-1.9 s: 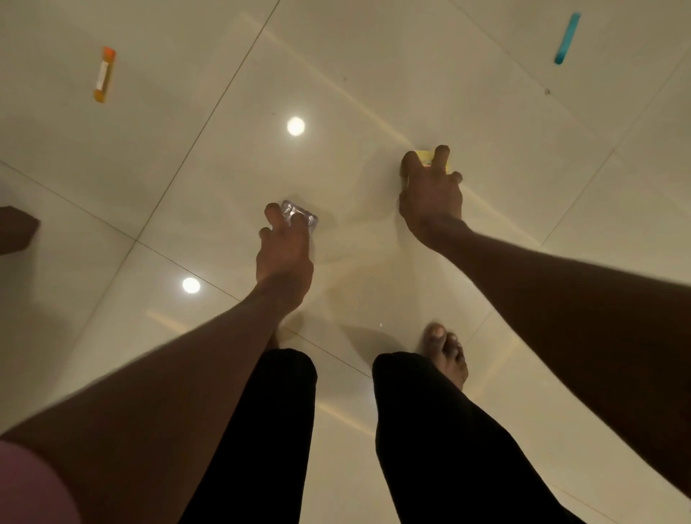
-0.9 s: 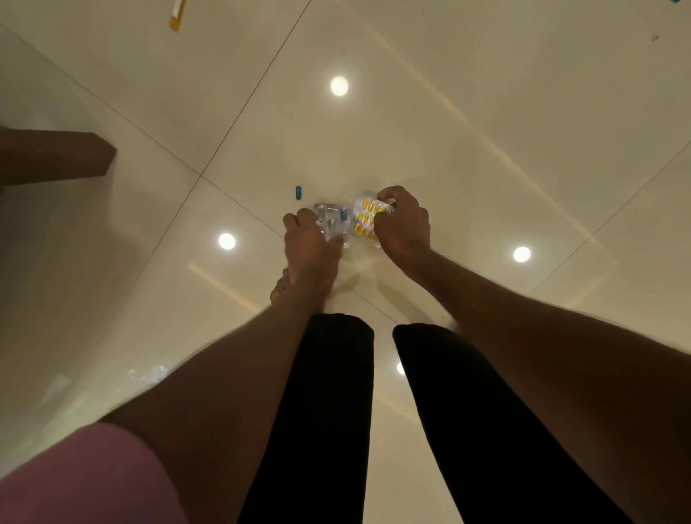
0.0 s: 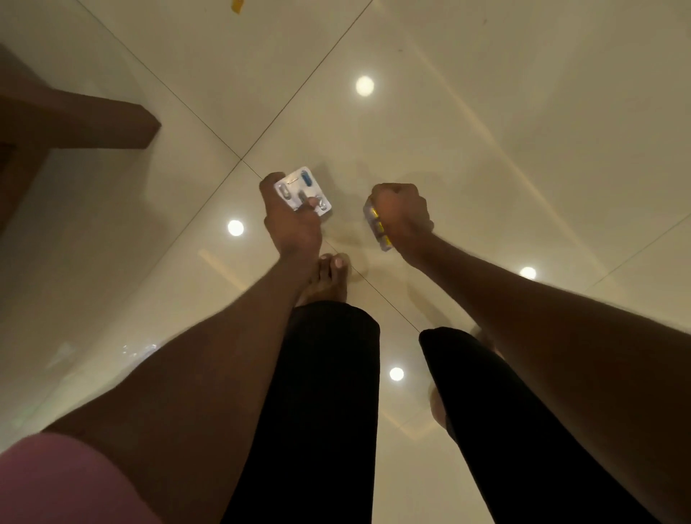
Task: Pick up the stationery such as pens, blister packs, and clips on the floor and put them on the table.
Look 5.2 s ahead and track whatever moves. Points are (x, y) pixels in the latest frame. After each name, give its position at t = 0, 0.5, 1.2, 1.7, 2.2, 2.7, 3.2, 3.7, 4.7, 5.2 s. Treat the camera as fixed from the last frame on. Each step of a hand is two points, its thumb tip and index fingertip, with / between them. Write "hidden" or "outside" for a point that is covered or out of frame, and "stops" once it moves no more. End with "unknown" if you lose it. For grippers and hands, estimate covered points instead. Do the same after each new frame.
silver blister pack with blue capsules: (303, 192) (284, 198) (241, 163) outside hidden hidden outside outside outside outside
blister pack of yellow pills: (377, 226) (352, 226) (272, 229) outside hidden hidden outside outside outside outside
left hand: (308, 206)/(286, 183) (270, 180)/(277, 184) (175, 150)/(237, 151) outside unknown
right hand: (375, 198)/(366, 211) (306, 187)/(318, 182) (205, 173)/(215, 181) unknown

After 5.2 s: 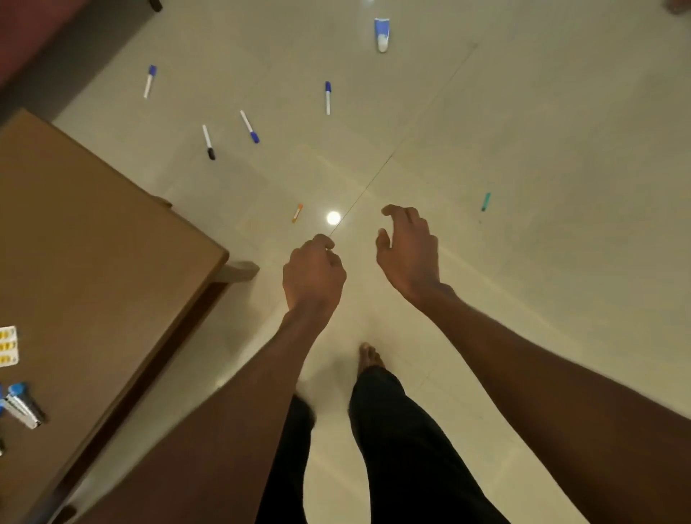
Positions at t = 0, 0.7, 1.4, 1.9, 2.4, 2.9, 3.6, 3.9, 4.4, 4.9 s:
orange pencil lead case: (297, 214) (297, 214) (321, 211) (422, 203) (404, 207) (337, 196) (5, 447) outside outside (0, 450)
teal pencil lead case: (486, 201) (486, 201) (486, 201) (485, 199) (438, 213) (358, 185) (27, 369) outside (18, 389) (29, 382)
left hand: (327, 253)/(330, 243) (307, 218)/(301, 216) (325, 219)/(318, 213) (420, 209)/(420, 208) (402, 216)/(402, 205) (334, 201)/(336, 182) (9, 480)/(6, 460) outside outside (7, 337)/(15, 335)
right hand: (386, 231)/(388, 211) (364, 199)/(364, 189) (410, 219)/(409, 214) (478, 208)/(486, 205) (435, 221)/(436, 214) (367, 196)/(358, 179) (56, 378)/(38, 367) (4, 416)/outside (28, 392)/(27, 372) (38, 294)/(30, 277)

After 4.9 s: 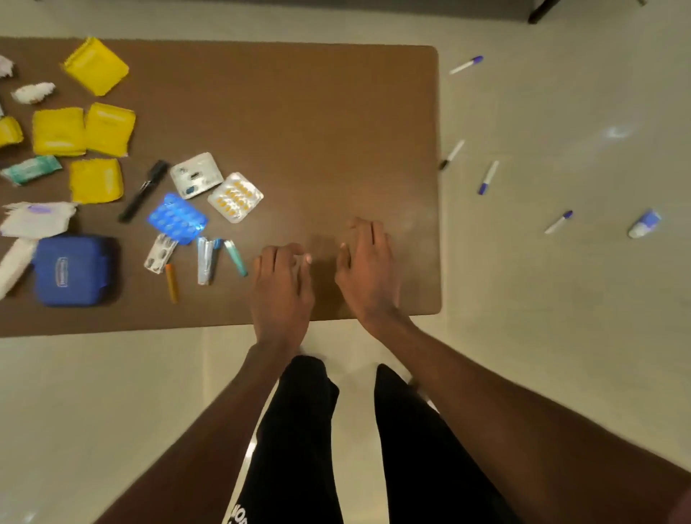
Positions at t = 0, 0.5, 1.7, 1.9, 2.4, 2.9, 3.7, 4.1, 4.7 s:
white marker with blue cap: (559, 221) (559, 221) (559, 221) (559, 221) (554, 222) (568, 220) (495, 276) (324, 309) (256, 256)
blue and white tube: (645, 225) (645, 225) (645, 225) (645, 225) (619, 225) (597, 220) (525, 232) (365, 262) (280, 228)
left hand: (301, 258)/(299, 255) (588, 297)/(578, 297) (612, 238)/(603, 228) (583, 238)/(583, 226) (549, 239)/(554, 229) (571, 243)/(571, 211) (510, 287)/(499, 286) (340, 326)/(326, 313) (270, 272)/(248, 261)
right hand: (342, 244)/(349, 224) (656, 313)/(661, 298) (665, 234)/(672, 228) (639, 233)/(647, 224) (610, 242)/(610, 239) (592, 246)/(609, 202) (550, 269)/(545, 242) (387, 284)/(379, 264) (288, 255)/(303, 221)

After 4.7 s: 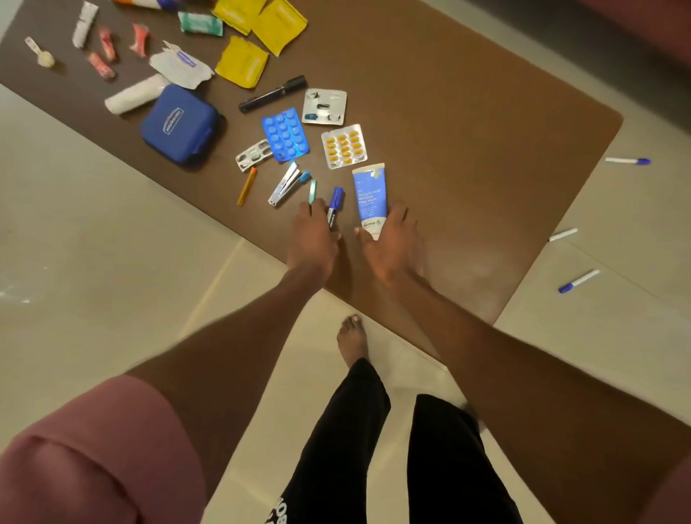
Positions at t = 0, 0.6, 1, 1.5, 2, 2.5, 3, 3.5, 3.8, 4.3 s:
white marker with blue cap: (334, 211) (324, 222) stops
white marker with black cap: (563, 234) (563, 234) (563, 234) (563, 234) (563, 234) (554, 238) (620, 254) (556, 263) (391, 270) (356, 231)
white marker with blue cap: (579, 281) (579, 281) (579, 281) (579, 281) (579, 281) (573, 279) (649, 277) (610, 263) (477, 263) (408, 221)
left hand: (336, 232)/(324, 211) (522, 238)/(518, 240) (657, 287)/(641, 292) (638, 263)/(622, 259) (560, 251)/(565, 240) (541, 255)/(545, 246) (618, 274)/(619, 250) (562, 293)/(564, 277) (399, 290)/(388, 286) (367, 252)/(353, 242)
right hand: (362, 228)/(395, 207) (548, 246)/(568, 221) outside (681, 276)/(687, 270) (582, 276)/(590, 271) (579, 284)/(580, 277) (665, 281)/(668, 244) (620, 266)/(634, 244) (473, 267)/(483, 257) (410, 230)/(412, 217)

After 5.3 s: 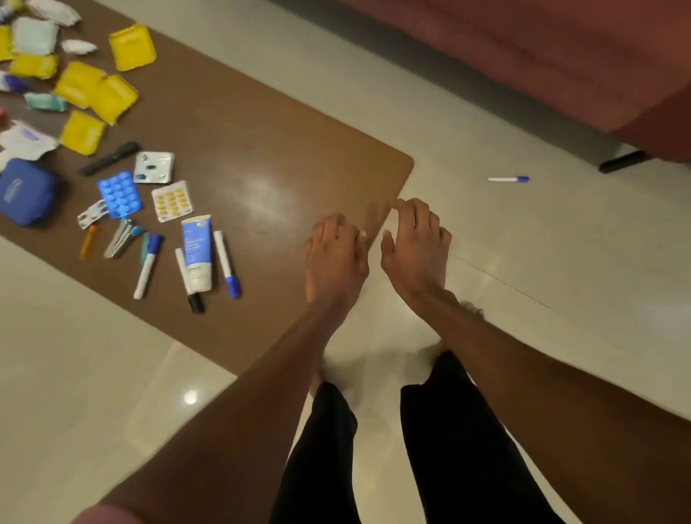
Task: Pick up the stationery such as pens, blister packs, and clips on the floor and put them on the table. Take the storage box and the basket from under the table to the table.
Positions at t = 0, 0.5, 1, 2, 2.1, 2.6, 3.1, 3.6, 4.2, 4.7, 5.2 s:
white marker with blue cap: (509, 179) (509, 179) (509, 179) (497, 218) (514, 214) (477, 188) (320, 397) (222, 362) (254, 251) (227, 258) (236, 281)
left hand: (355, 241)/(354, 238) (491, 206)/(482, 198) (454, 211)/(448, 184) (465, 211)/(457, 185) (481, 204)/(472, 176) (407, 232)/(388, 192) (176, 498)/(153, 443) (96, 455)/(80, 408) (110, 304)/(106, 274) (102, 306)/(103, 276) (12, 368)/(21, 342)
right hand: (389, 237)/(398, 210) (543, 198)/(546, 181) (501, 195)/(506, 180) (499, 207)/(501, 193) (519, 199)/(517, 180) (485, 194)/(487, 182) (313, 447)/(288, 431) (202, 400)/(191, 376) (232, 277)/(235, 258) (188, 295)/(193, 278) (65, 377)/(69, 360)

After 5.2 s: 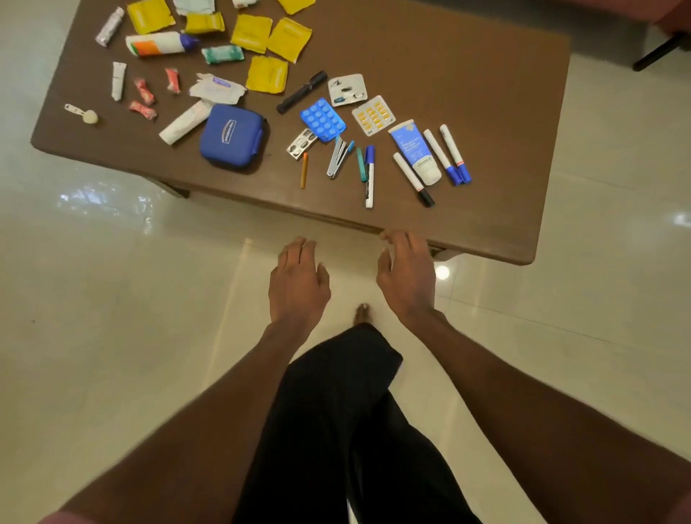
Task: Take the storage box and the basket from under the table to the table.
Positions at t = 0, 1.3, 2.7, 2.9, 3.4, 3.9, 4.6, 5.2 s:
round cream lidded storage box: hidden (289, 184) (292, 198) (290, 199) (287, 226) (260, 287) (336, 76) (436, 18)
grey basket with purple handle: hidden (339, 218) (339, 218) (338, 222) (339, 238) (329, 313) (472, 100) (542, 15)
left hand: (320, 267)/(313, 246) (295, 215)/(282, 188) (284, 199)/(273, 201) (286, 204)/(277, 201) (296, 244)/(292, 234) (266, 315)/(262, 301) (332, 131)/(317, 118) (424, 66)/(414, 66)
right hand: (386, 254)/(384, 240) (339, 222)/(355, 202) (357, 204)/(380, 205) (360, 206)/(368, 200) (350, 236)/(355, 231) (344, 333)/(341, 324) (490, 157)/(490, 141) (552, 64)/(559, 51)

